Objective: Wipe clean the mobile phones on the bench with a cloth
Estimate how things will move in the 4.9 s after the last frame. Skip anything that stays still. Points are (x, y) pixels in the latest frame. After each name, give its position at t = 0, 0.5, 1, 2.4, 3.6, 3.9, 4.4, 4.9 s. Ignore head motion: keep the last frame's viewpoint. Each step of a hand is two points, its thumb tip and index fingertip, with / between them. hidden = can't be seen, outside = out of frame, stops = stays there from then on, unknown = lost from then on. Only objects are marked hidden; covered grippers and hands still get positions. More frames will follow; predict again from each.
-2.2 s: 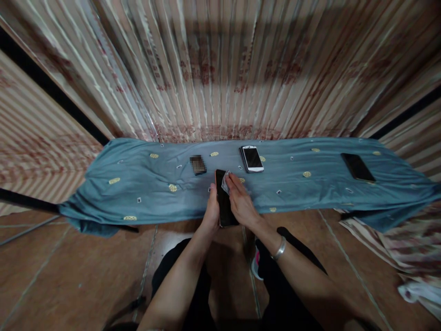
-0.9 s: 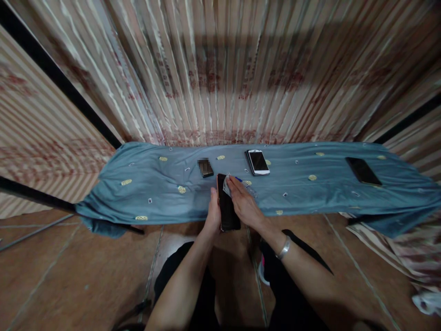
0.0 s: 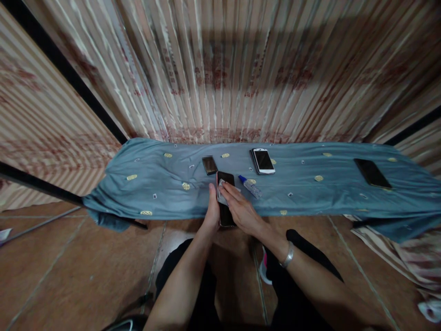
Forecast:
black smartphone with copper edge: (226, 200) (219, 194) (215, 193) (222, 199) (236, 209) (236, 212) (228, 196) (217, 186)
small grey cleaning cloth: (222, 191) (219, 203) (217, 210) (227, 192) (232, 185) (230, 184) (226, 194) (224, 200)
left hand: (212, 184)/(227, 178) (203, 184)/(226, 180) (198, 183)/(221, 181) (214, 187)/(228, 184) (223, 190)/(236, 185) (224, 191)/(236, 185) (211, 187)/(234, 184) (202, 179)/(221, 174)
right hand: (230, 203)/(218, 186) (225, 215)/(210, 198) (223, 222)/(207, 207) (227, 203)/(225, 185) (229, 196)/(230, 176) (228, 197)/(224, 179) (221, 211)/(213, 193) (220, 218)/(208, 200)

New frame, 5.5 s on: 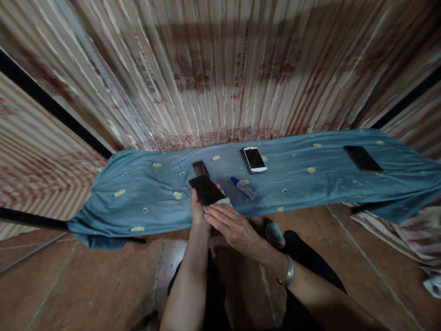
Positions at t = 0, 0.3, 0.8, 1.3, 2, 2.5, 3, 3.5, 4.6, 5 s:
black smartphone with copper edge: (208, 195) (207, 195) (204, 196) (211, 199) (226, 206) (235, 215) (237, 222) (229, 215) (234, 215) (232, 213)
small grey cleaning cloth: (217, 204) (222, 200) (220, 202) (222, 199) (230, 190) (235, 190) (232, 193) (227, 200) (243, 192) (244, 194)
left hand: (195, 189)/(213, 180) (194, 188)/(211, 179) (190, 187)/(206, 180) (199, 189)/(216, 185) (217, 194)/(232, 194) (229, 199)/(241, 200) (244, 208)/(242, 206) (238, 214)/(234, 212) (232, 198)/(237, 198) (226, 196)/(236, 198)
right hand: (216, 226)/(200, 218) (224, 216)/(209, 207) (226, 211)/(216, 200) (225, 205)/(217, 196) (234, 196)/(227, 184) (241, 195)/(230, 184) (241, 200)/(224, 191) (234, 211)/(215, 207) (244, 193)/(235, 183) (243, 192)/(237, 186)

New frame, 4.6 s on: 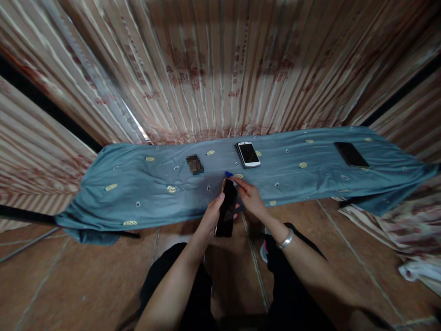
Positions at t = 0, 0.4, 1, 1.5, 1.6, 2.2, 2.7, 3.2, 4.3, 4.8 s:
black smartphone with copper edge: (227, 208) (225, 206) (216, 200) (208, 195) (206, 194) (200, 192) (206, 194) (208, 193) (212, 196) (217, 198)
small grey cleaning cloth: (236, 186) (237, 188) (230, 197) (225, 206) (224, 206) (216, 207) (211, 212) (207, 216) (213, 200) (213, 201)
left hand: (225, 191)/(230, 192) (219, 190)/(229, 192) (207, 186)/(221, 185) (194, 183)/(210, 180) (192, 182)/(207, 178) (185, 184)/(203, 178) (191, 186)/(209, 180) (192, 187)/(212, 182) (194, 186)/(218, 180) (201, 187)/(223, 180)
right hand: (237, 187)/(228, 178) (236, 186)/(230, 181) (224, 195)/(221, 196) (220, 203)/(219, 209) (220, 206)/(216, 208) (221, 210)/(211, 199) (218, 215)/(205, 207) (215, 223)/(199, 213) (225, 210)/(207, 196) (224, 210)/(207, 197)

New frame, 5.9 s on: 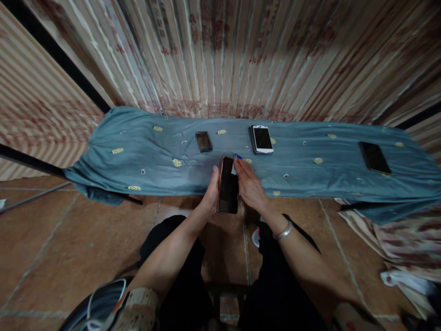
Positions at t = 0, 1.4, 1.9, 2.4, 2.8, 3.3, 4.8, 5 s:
black smartphone with copper edge: (229, 185) (219, 177) (220, 178) (215, 175) (214, 174) (217, 176) (207, 171) (210, 171)
small grey cleaning cloth: (234, 168) (225, 180) (216, 180) (222, 177) (220, 178) (214, 181) (220, 190) (222, 187)
left hand: (217, 167)/(237, 167) (207, 163)/(227, 163) (208, 165)/(229, 163) (201, 162)/(223, 160) (198, 160)/(222, 160) (203, 163)/(227, 161) (192, 158)/(211, 158) (195, 158)/(215, 158)
right hand: (242, 179)/(232, 160) (231, 188)/(220, 174) (222, 189)/(210, 177) (229, 184)/(217, 172) (227, 185)/(215, 173) (221, 189)/(206, 177) (229, 198)/(213, 185) (231, 195)/(215, 182)

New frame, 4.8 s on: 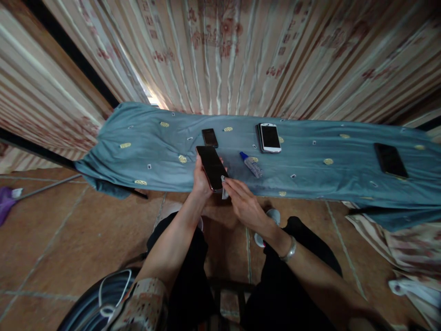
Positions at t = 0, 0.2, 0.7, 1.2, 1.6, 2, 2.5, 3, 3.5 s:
black smartphone with copper edge: (212, 168) (215, 168) (224, 173) (227, 175) (228, 177) (233, 181) (237, 191) (238, 193) (239, 195)
small grey cleaning cloth: (225, 188) (227, 185) (232, 181) (232, 182) (228, 184) (227, 179) (232, 168) (238, 168) (240, 167)
left hand: (198, 154)/(217, 155) (201, 155)/(221, 155) (213, 159)/(233, 161) (216, 163)/(236, 165) (215, 161)/(239, 164) (221, 165)/(243, 165) (234, 172)/(243, 167) unknown
right hand: (234, 196)/(219, 182) (236, 193)/(220, 179) (239, 187)/(226, 175) (238, 186)/(225, 176) (233, 188)/(219, 177) (234, 188)/(219, 174) (236, 178)/(226, 168) (244, 172)/(231, 164) (247, 171)/(235, 159)

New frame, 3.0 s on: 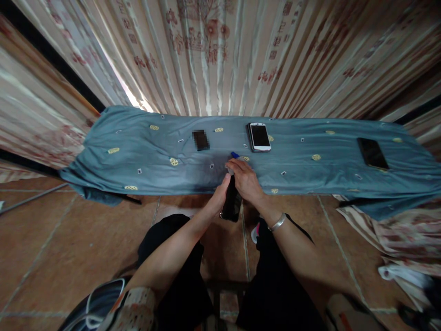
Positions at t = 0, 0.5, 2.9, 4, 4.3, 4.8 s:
black smartphone with copper edge: (230, 193) (231, 195) (205, 166) (203, 164) (202, 164) (207, 166)
small grey cleaning cloth: (229, 168) (231, 167) (216, 175) (216, 194) (213, 197) (226, 174)
right hand: (235, 172)/(223, 164) (238, 171)/(226, 160) (215, 174)/(210, 169) (212, 184)/(213, 189) (208, 187)/(210, 194) (225, 172)/(225, 174)

